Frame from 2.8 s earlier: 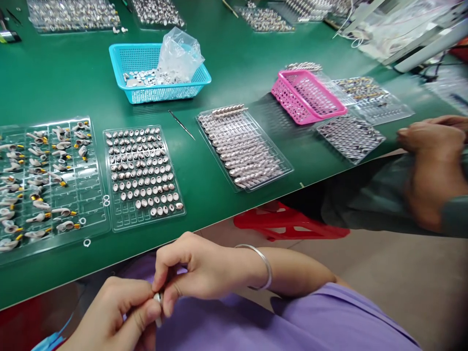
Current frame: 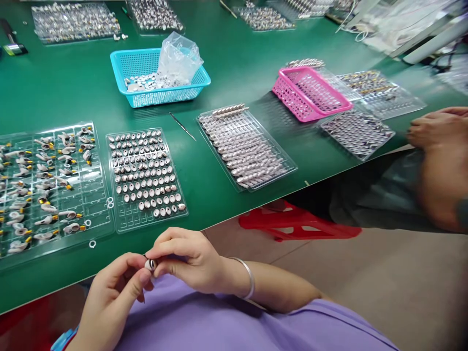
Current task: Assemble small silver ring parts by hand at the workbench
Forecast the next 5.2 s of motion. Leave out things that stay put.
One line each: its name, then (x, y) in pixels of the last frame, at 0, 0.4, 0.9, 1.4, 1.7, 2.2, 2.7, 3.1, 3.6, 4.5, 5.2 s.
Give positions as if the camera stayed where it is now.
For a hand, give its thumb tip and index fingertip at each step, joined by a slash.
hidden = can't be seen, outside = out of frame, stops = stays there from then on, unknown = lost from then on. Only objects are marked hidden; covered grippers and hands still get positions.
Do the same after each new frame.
white earbud with cap: (150, 266) (152, 261) (153, 263) (157, 259) (156, 259) (157, 257) (154, 258) (153, 256) (155, 256) (156, 260) (155, 263)
left hand: (147, 270)/(148, 274) (150, 262)/(153, 269) (151, 264)/(152, 281) (155, 262)/(152, 286) (154, 261)/(150, 288) (156, 257)/(151, 285) (152, 258)/(150, 284) (148, 256)/(152, 272) (158, 255)/(156, 269) (154, 261)/(154, 284) (157, 264)/(155, 288)
right hand: (155, 273)/(146, 261) (154, 264)/(147, 258) (157, 267)/(152, 255) (163, 258)/(154, 253) (162, 258)/(154, 253) (163, 253)/(155, 252) (159, 255)/(153, 252) (158, 263)/(157, 251) (155, 267)/(158, 254) (160, 266)/(157, 257) (158, 267)/(154, 257)

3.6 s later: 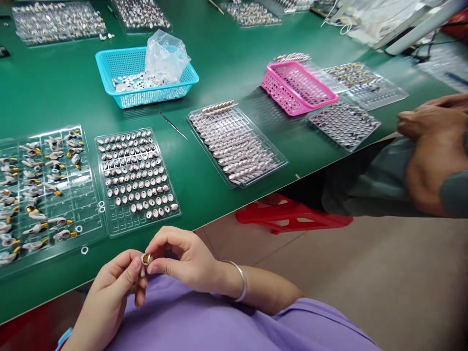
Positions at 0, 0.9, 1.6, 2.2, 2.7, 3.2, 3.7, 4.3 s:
white earbud with cap: (146, 261) (147, 265) (146, 268) (148, 271) (149, 275) (149, 277) (151, 281) (153, 288)
left hand: (148, 260)/(148, 274) (145, 266)/(146, 289) (148, 269)/(148, 294) (149, 270)/(148, 299) (148, 278)/(152, 303) (148, 281)/(153, 297) (150, 284)/(155, 303) (156, 290)/(158, 316)
right hand: (145, 272)/(149, 258) (151, 272)/(148, 262) (149, 272)/(144, 263) (154, 274)/(144, 272) (157, 270)/(149, 277) (156, 271)/(148, 277) (160, 273)/(151, 283) (154, 279)/(159, 289)

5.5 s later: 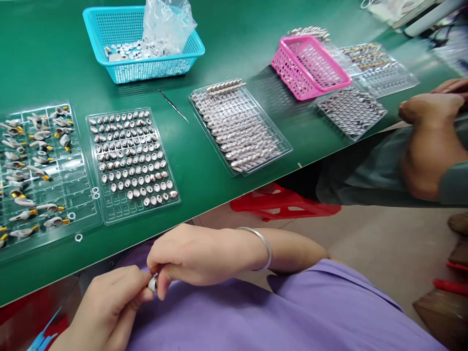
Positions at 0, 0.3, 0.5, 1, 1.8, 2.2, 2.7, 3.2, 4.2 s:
white earbud with cap: (153, 284) (154, 285) (155, 285) (155, 285) (151, 283) (149, 267) (150, 273) (149, 252) (141, 252)
left hand: (139, 286)/(150, 306) (134, 286)/(151, 306) (134, 281)/(149, 303) (130, 284)/(143, 307) (131, 278)/(135, 306) (153, 292)/(146, 267) (147, 284)/(155, 271) (141, 254)/(144, 253) (137, 257)/(138, 252)
right hand: (155, 282)/(160, 285) (158, 281)/(166, 297) (157, 285)/(159, 290) (155, 296)/(158, 296) (146, 301)/(156, 299) (149, 276)/(161, 283) (155, 274)/(169, 283) (151, 245)/(158, 259) (145, 282)/(140, 250)

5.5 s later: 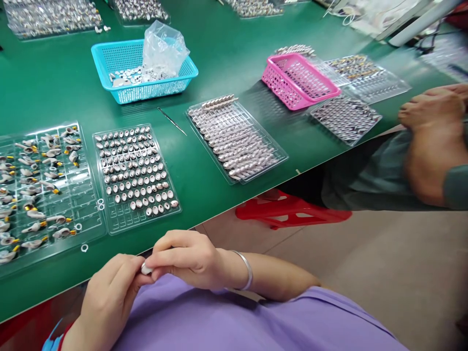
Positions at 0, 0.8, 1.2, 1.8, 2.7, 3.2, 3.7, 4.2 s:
white earbud with cap: (146, 268) (148, 272) (148, 275) (148, 281) (152, 281) (148, 275) (149, 274) (151, 272)
left hand: (145, 274)/(149, 267) (147, 278)/(151, 273) (145, 281)/(152, 272) (145, 287)/(154, 275) (152, 294)/(154, 277) (139, 280)/(149, 271) (133, 280)/(149, 271) (147, 276)/(155, 273)
right hand: (153, 273)/(146, 267) (160, 266)/(151, 271) (165, 268)/(153, 276) (163, 272)/(152, 282) (169, 269)/(156, 282) (164, 269)/(153, 275) (167, 278)/(154, 272) (162, 274)/(152, 274)

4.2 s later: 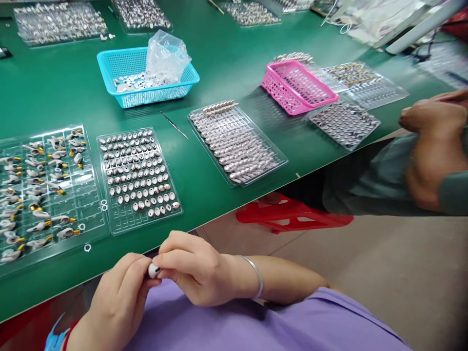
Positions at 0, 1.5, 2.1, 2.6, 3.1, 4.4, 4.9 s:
white earbud with cap: (154, 270) (155, 279) (146, 266) (150, 263) (150, 261) (204, 99) hidden
left hand: (150, 274)/(158, 272) (143, 284)/(164, 282) (143, 272)/(156, 257) (147, 268)/(157, 257) (148, 265)/(156, 256) unknown
right hand: (165, 272)/(155, 272) (168, 278)/(157, 285) (158, 272)/(153, 273) (168, 266)/(160, 270) (162, 270)/(158, 268) (207, 99)/(204, 101) (162, 132)/(162, 137)

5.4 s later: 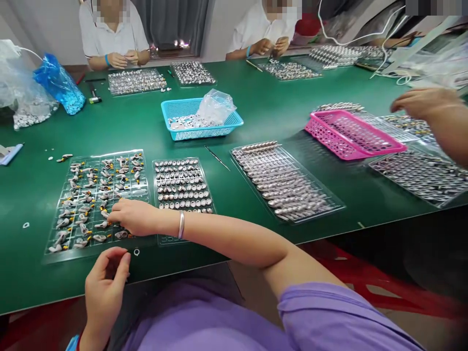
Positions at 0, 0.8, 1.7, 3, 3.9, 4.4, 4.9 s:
white earbud body with yellow tab: (107, 218) (172, 250) (187, 257) (221, 228) (205, 240) (205, 240) (200, 245)
white earbud cap with silver speaker: (196, 215) (196, 215) (196, 215) (193, 212) (201, 241) (201, 241) (206, 241)
left hand: (131, 256)/(126, 255) (166, 252)/(164, 254) (178, 253)/(181, 255) (183, 215)/(182, 216) (188, 252)/(186, 243) (188, 252)/(186, 244) (185, 253)/(189, 246)
right hand: (121, 222)/(112, 224) (174, 251)/(167, 244) (190, 253)/(191, 257) (216, 233)/(219, 236) (199, 245)/(205, 250) (199, 246)/(205, 250) (196, 249)/(202, 249)

